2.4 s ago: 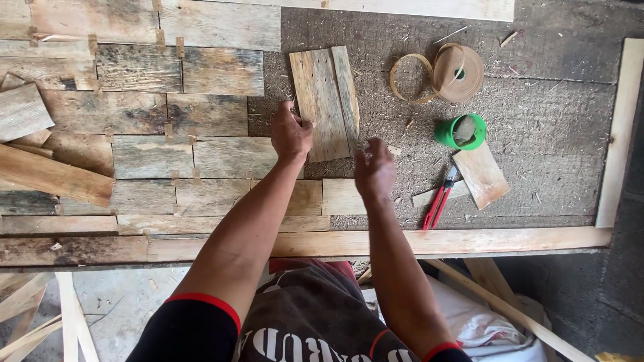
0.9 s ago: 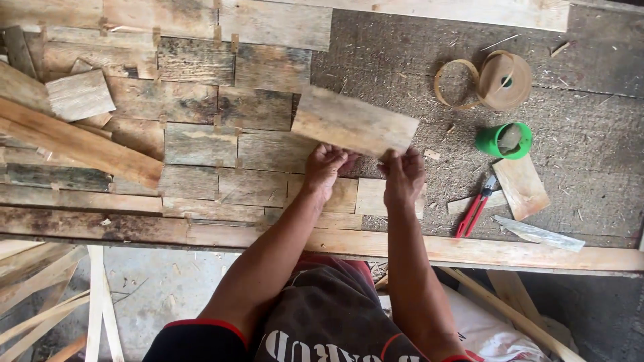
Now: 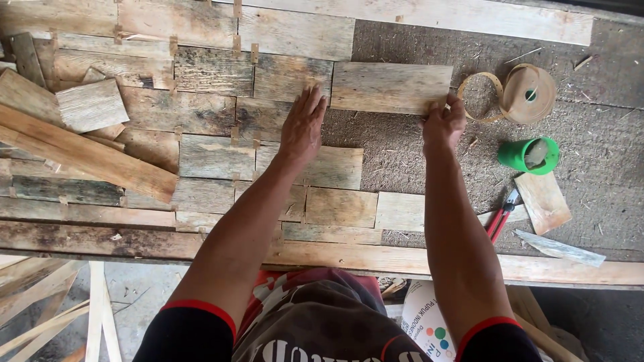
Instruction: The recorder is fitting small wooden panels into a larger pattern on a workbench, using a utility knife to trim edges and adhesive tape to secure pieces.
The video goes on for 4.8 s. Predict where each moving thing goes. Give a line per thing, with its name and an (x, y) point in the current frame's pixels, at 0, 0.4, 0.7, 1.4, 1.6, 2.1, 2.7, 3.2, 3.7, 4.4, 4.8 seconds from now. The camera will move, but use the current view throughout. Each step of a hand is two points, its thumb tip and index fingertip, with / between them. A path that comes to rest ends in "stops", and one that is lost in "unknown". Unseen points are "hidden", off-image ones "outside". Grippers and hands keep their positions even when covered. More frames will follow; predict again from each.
rectangular wood veneer panel: (391, 87) (388, 84) (386, 87) (388, 87) (401, 83) (410, 46) (407, 47) (414, 61) (425, 135) (380, 114) (383, 116)
red utility knife: (502, 216) (502, 216) (502, 216) (502, 216) (502, 216) (502, 216) (502, 216) (502, 216) (502, 216) (501, 216) (461, 204)
left hand: (308, 119)/(322, 95) (310, 112)/(335, 94) (310, 112)/(336, 97) (311, 102)/(329, 95) (312, 101)/(325, 86) (327, 67)/(345, 51) (327, 70)/(351, 53) (380, 107)/(371, 99) (401, 129)/(412, 120) (376, 117)/(355, 97) (376, 151)/(368, 118)
right hand: (436, 103)/(441, 96) (432, 98)/(437, 91) (432, 102)/(439, 93) (436, 95)/(440, 94) (453, 87)/(459, 83) (462, 55)/(468, 51) (462, 54)/(462, 52) (442, 122)/(445, 120) (460, 194)/(459, 185) (498, 233)/(506, 235) (458, 221)/(472, 205)

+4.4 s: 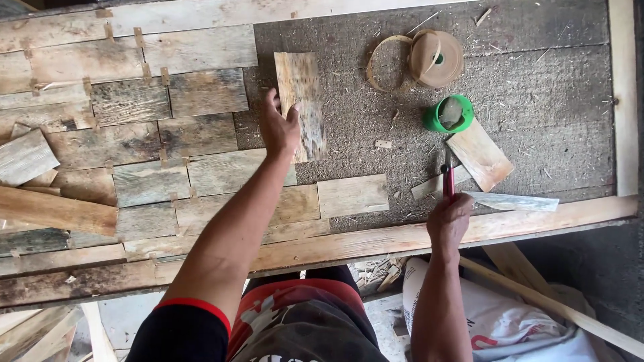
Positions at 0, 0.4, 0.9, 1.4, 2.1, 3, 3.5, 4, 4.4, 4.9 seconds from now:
red utility knife: (448, 181) (395, 176) (327, 95) (324, 74) (323, 69) (323, 87) (325, 94) (327, 106) (328, 111) (331, 124)
left hand: (297, 109)/(273, 95) (305, 143)/(285, 112) (311, 123)/(303, 96) (321, 143)/(315, 98) (321, 144)/(315, 97) (318, 128)/(316, 98) (321, 134)/(315, 95) (321, 144)/(316, 98) stops
right hand: (448, 198)/(456, 198) (395, 194)/(404, 175) (338, 120)/(327, 81) (335, 115)/(331, 67) (333, 106)/(330, 62) (335, 130)/(329, 84) (333, 133)/(331, 91) (337, 144)/(333, 105) (341, 150)/(333, 110) (346, 162)/(335, 120)

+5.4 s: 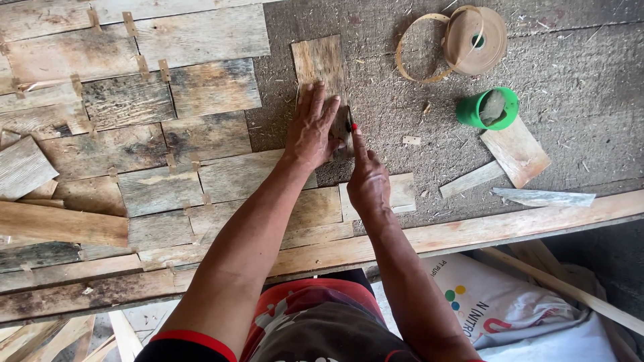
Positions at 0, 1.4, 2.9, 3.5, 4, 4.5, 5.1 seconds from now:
rectangular wood veneer panel: (321, 93) (320, 88) (311, 101) (325, 122) (321, 128) (312, 80) (300, 114)
red utility knife: (353, 129) (358, 163) (444, 191) stops
left hand: (333, 131)/(341, 93) (336, 136)/(351, 96) (295, 116)/(291, 109) (294, 126)/(297, 119) (292, 123)/(296, 117) (291, 94)/(297, 92) (282, 132)/(275, 120)
right hand: (367, 174)/(359, 130) (372, 203)/(365, 163) (356, 143)/(360, 145) (363, 114)/(342, 102) (354, 140)/(346, 143) (453, 177)/(450, 162) (444, 191)/(461, 184)

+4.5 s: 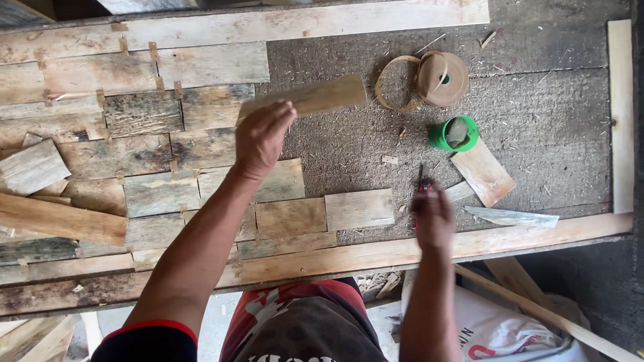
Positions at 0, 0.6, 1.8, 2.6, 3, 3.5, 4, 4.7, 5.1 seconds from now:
rectangular wood veneer panel: (304, 101) (294, 132) (311, 131) (305, 132) (303, 131) stops
red utility knife: (422, 191) (422, 191) (417, 188) (358, 124) (357, 122) (354, 131) (357, 141) (363, 145) (355, 120)
left hand: (285, 112)/(290, 111) (276, 147)/(270, 135) (259, 146)/(246, 137) (334, 138)/(350, 118) (332, 131)/(348, 112) (331, 134)/(348, 108) (329, 137)/(349, 108) (345, 135)/(347, 106) (336, 133)/(351, 107)
right hand: (431, 192)/(429, 179) (425, 207)/(440, 201) (416, 205)/(429, 201) (364, 163)/(366, 123) (364, 165)/(366, 123) (365, 170)/(362, 130) (367, 171)/(363, 140) (371, 166)/(371, 140) (359, 144)/(366, 116)

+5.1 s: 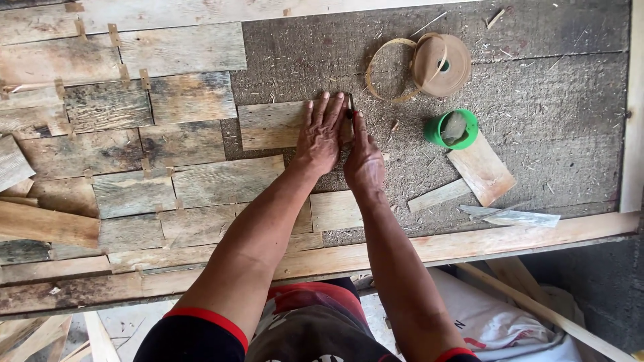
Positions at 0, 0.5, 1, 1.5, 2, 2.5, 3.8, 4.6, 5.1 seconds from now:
rectangular wood veneer panel: (294, 124) (293, 126) (294, 124) (296, 125) (298, 127) (298, 127) (299, 44) stops
red utility knife: (352, 115) (348, 118) (352, 130) (356, 151) (423, 176) stops
left hand: (331, 130)/(347, 102) (341, 129)/(345, 102) (335, 133)/(345, 100) (343, 138)/(345, 100) (308, 132)/(304, 109) (239, 150)/(231, 138) (241, 75)/(238, 59) (242, 80)/(243, 64) (215, 89)/(212, 78)
right hand: (355, 142)/(363, 113) (357, 149)/(358, 115) (363, 160)/(359, 128) (367, 179)/(364, 151) (416, 204)/(423, 176) (363, 160)/(363, 146) (364, 56)/(364, 49) (355, 57)/(357, 55) (364, 54)/(366, 50)

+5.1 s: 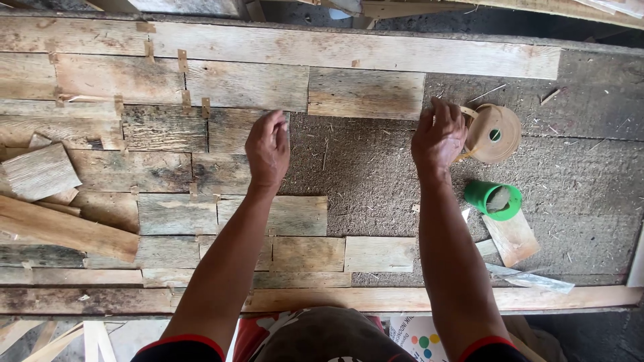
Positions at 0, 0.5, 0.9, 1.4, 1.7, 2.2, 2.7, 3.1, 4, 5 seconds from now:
small piece of brown tape: (416, 208) (416, 208) (416, 208) (425, 196) (428, 195) (421, 186) (434, 187) (422, 179) (429, 233) (505, 189)
left hand: (282, 122)/(282, 112) (287, 224)/(285, 219) (299, 247)/(297, 241) (313, 269)/(311, 260) (334, 263)/(332, 253) (371, 270)/(371, 251) (360, 264)/(357, 246) (363, 263)/(361, 244) (427, 230)/(425, 224) (493, 173)/(477, 165)
right hand: (432, 106)/(434, 102) (388, 247)/(393, 250) (431, 243)/(430, 233) (430, 199)/(432, 195) (429, 198)/(432, 190) (429, 194)/(428, 190) (433, 195)/(428, 189) (420, 191)/(422, 178) (428, 233)/(440, 227) (519, 198)/(514, 198)

